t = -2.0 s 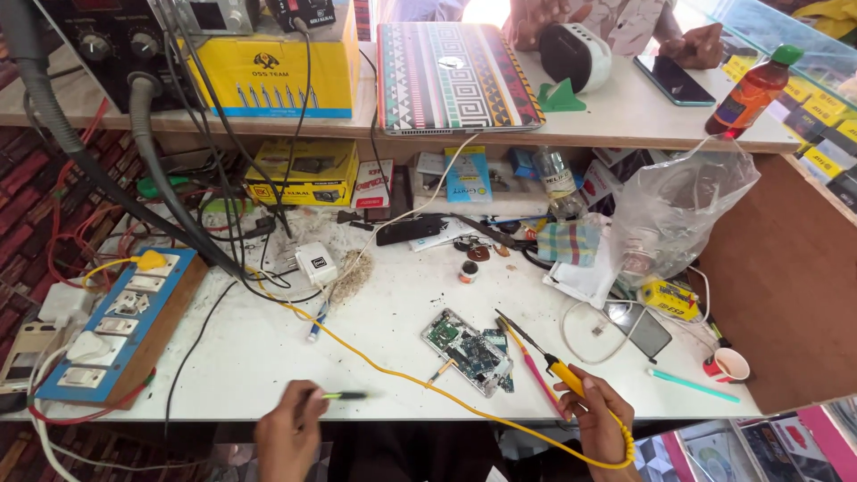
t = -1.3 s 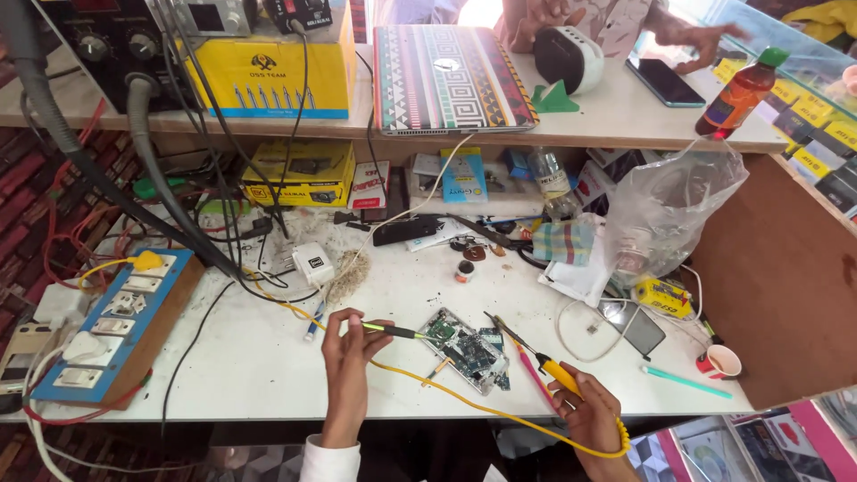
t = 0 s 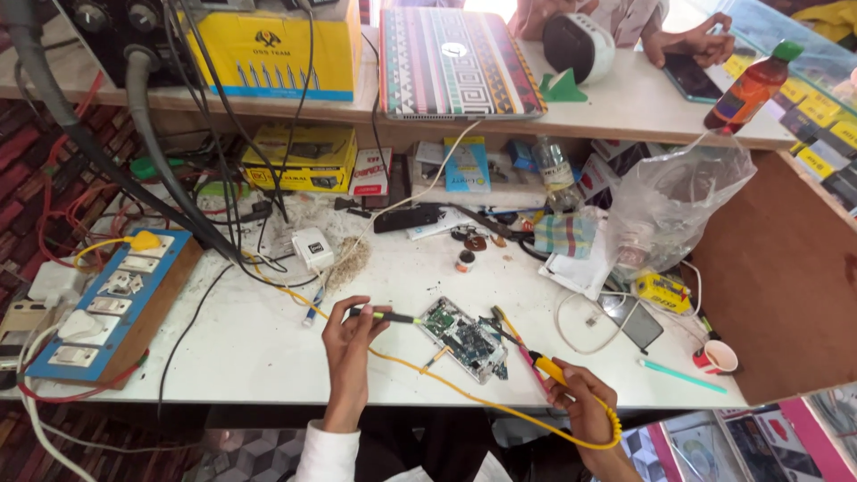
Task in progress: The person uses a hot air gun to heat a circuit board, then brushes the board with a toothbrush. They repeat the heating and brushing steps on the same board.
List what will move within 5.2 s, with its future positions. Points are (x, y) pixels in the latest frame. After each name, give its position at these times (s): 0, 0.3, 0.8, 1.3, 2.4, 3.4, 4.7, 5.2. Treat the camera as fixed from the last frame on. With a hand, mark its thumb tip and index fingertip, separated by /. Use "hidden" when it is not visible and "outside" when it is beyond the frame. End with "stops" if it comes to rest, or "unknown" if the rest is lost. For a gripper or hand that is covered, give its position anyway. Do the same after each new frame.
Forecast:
yellow-handled soldering iron: (549, 368) (551, 369) (541, 371) (556, 357) (542, 379) (534, 364) stops
black and green tweezers: (388, 316) (416, 305) (421, 308) (422, 306) (434, 309) (444, 309) hidden hidden
left hand: (368, 307)/(371, 300) (406, 297)/(410, 297) (433, 304)/(434, 305) (435, 306)/(434, 307) (444, 310)/(441, 308) (450, 309)/(448, 306) (445, 300)/(445, 295) (454, 306)/(455, 301)
right hand: (570, 372)/(553, 362) (572, 374)/(557, 365) (557, 374)/(542, 366) (578, 362)/(563, 352) (562, 378)/(545, 374) (550, 361)/(539, 362) (548, 362)/(537, 367) (543, 358)/(536, 370)

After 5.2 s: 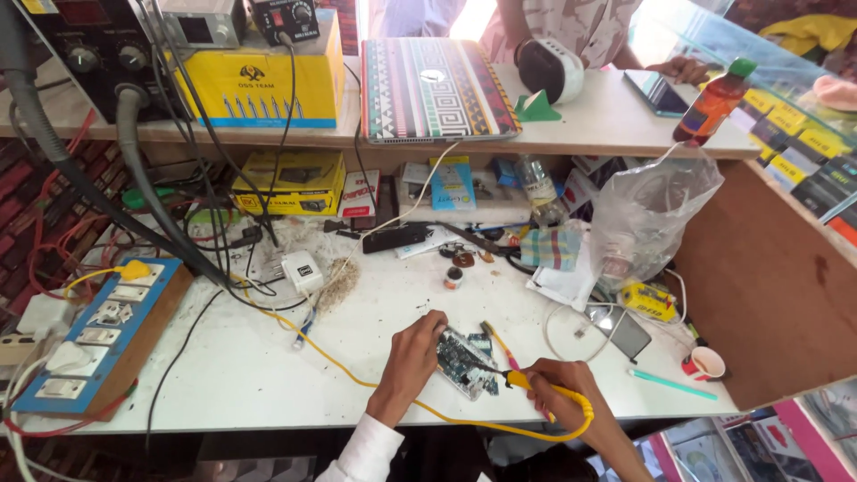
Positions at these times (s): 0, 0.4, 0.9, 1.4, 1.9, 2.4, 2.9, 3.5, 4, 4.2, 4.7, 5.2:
yellow-handled soldering iron: (518, 380) (517, 380) (551, 353) (537, 376) (516, 389) (512, 394) (511, 394) (515, 388) (510, 390) (527, 376) (517, 388) (522, 384)
right hand: (531, 376)/(526, 388) (529, 376)/(525, 386) (564, 364)/(557, 350) (552, 378)/(549, 374) (529, 393)/(524, 387) (526, 401)/(522, 397) (525, 402)/(524, 398) (530, 391)/(526, 391) (523, 393)/(523, 392) (542, 383)/(537, 377) (529, 388)/(527, 391) (539, 386)/(533, 381)

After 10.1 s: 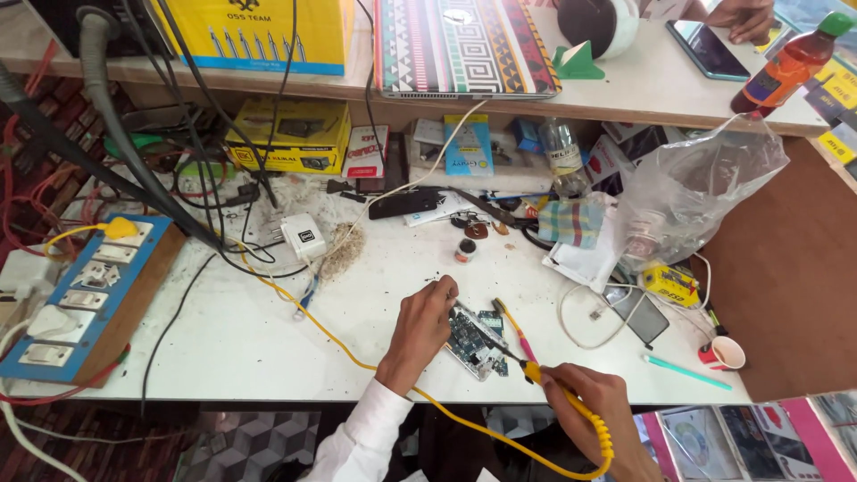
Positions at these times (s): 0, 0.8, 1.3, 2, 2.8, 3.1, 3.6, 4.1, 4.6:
yellow-handled soldering iron: (534, 374) (533, 379) (543, 372) (534, 354) (517, 362) (514, 362) (513, 361) (532, 356) (538, 369)
right hand: (549, 381)/(546, 376) (547, 385)/(546, 379) (555, 378)/(557, 375) (546, 367)/(544, 356) (529, 373)/(527, 364) (526, 374)/(523, 364) (527, 372)/(523, 368) (551, 365)/(541, 359) (555, 373)/(550, 367)

